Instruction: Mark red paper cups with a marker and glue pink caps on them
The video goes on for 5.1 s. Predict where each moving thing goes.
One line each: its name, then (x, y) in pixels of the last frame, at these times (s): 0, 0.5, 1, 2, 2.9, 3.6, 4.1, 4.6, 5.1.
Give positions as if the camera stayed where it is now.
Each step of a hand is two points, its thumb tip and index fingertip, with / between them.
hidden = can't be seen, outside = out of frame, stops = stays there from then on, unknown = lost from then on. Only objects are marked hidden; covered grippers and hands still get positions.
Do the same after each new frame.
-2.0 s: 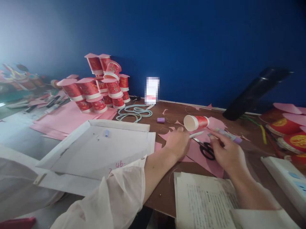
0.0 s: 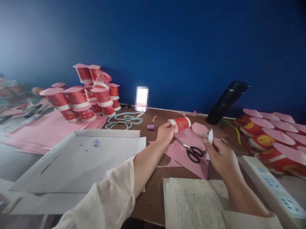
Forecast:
red paper cup: (180, 124) (166, 123) (164, 124) (164, 122) (165, 121) (167, 120) (177, 124) (175, 126) (165, 121)
white marker: (209, 144) (189, 127) (187, 127) (183, 129) (184, 135) (188, 135) (187, 132) (187, 133) (189, 132)
left hand: (176, 127)/(176, 129) (165, 131)/(163, 130) (164, 131)/(163, 130) (166, 130)/(164, 128) (164, 130)/(165, 128) (168, 130)/(169, 129) (180, 135)/(179, 134) (172, 131)/(172, 130) (163, 127)/(165, 124)
right hand: (203, 140)/(202, 142) (185, 123)/(179, 122) (188, 128)/(182, 132) (172, 137)/(184, 120) (179, 133)/(180, 129) (183, 130)/(183, 125) (180, 127)/(182, 123) (181, 127)/(180, 124) (184, 128)/(184, 123)

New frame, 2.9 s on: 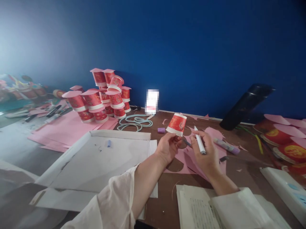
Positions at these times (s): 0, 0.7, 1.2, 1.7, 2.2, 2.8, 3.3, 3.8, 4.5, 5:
red paper cup: (177, 124) (180, 124) (190, 128) (188, 130) (178, 124) (179, 123) (181, 122) stops
white marker: (199, 141) (206, 141) (204, 137) (204, 138) (208, 137) (209, 138) (208, 144) (205, 141) stops
left hand: (175, 134)/(177, 132) (181, 134)/(182, 133) (194, 140)/(193, 138) (185, 135)/(185, 134) (175, 130)/(178, 128) (179, 134)/(178, 128) (182, 131)/(181, 129) (181, 131)/(181, 131) stops
right hand: (192, 137)/(193, 133) (197, 135)/(196, 129) (194, 131)/(195, 127) (195, 131)/(193, 128) (199, 132)/(198, 127) (200, 132)/(199, 127) (194, 139)/(191, 132) (192, 138)/(188, 132) stops

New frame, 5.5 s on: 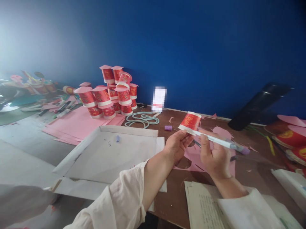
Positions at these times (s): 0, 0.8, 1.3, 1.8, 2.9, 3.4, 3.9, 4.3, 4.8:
red paper cup: (190, 123) (192, 124) (191, 124) (191, 124) (190, 125) (190, 125) (193, 124) (198, 127) (188, 125)
left hand: (186, 131)/(187, 129) (185, 131)/(188, 130) (182, 130)/(185, 129) (183, 131)/(186, 130) (183, 131)/(185, 130) (182, 131)/(184, 129) (181, 130)/(183, 130) (192, 132)/(196, 132) (185, 131)/(187, 131)
right hand: (202, 137)/(198, 130) (201, 136)/(197, 131) (199, 137)/(196, 131) (198, 136)/(195, 132) (200, 136)/(196, 132) (199, 136)/(196, 134) (206, 132)/(208, 129) (201, 130)/(202, 131) (204, 136)/(199, 131)

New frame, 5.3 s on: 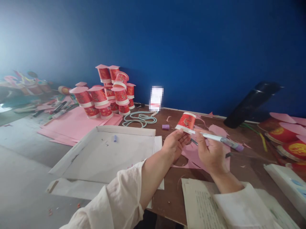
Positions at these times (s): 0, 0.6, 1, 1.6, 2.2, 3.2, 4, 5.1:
left hand: (183, 129)/(185, 129) (182, 130)/(186, 129) (183, 130)/(186, 129) (180, 129)/(182, 128) (181, 130)/(184, 129) (189, 128)/(189, 131) (186, 130)/(188, 131) (182, 130)/(186, 129)

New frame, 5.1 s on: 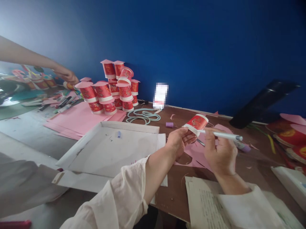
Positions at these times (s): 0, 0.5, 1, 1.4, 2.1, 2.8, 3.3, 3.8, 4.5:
white marker: (221, 135) (220, 136) (221, 136) (217, 136) (216, 136) stops
left hand: (187, 128)/(191, 128) (187, 128)/(191, 128) (184, 128)/(188, 127) (185, 128)/(188, 127) (184, 128)/(186, 127) (197, 131)/(198, 131) (193, 128)/(192, 130) stops
right hand: (207, 131)/(203, 129) (204, 131)/(201, 129) (206, 132)/(202, 130) (203, 132)/(199, 129) (203, 132)/(199, 130) (202, 127)/(202, 128) (204, 133)/(201, 128) stops

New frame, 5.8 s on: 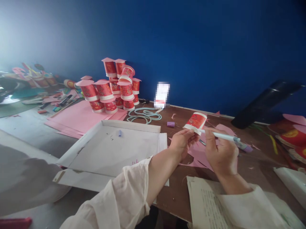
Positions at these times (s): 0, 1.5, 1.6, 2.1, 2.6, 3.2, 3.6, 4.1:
right hand: (207, 131)/(202, 130) (208, 131)/(204, 129) (209, 131)/(206, 129) (208, 131)/(205, 130) (208, 132)/(205, 131) (213, 132)/(209, 130) (210, 132)/(206, 130) (208, 132)/(204, 131)

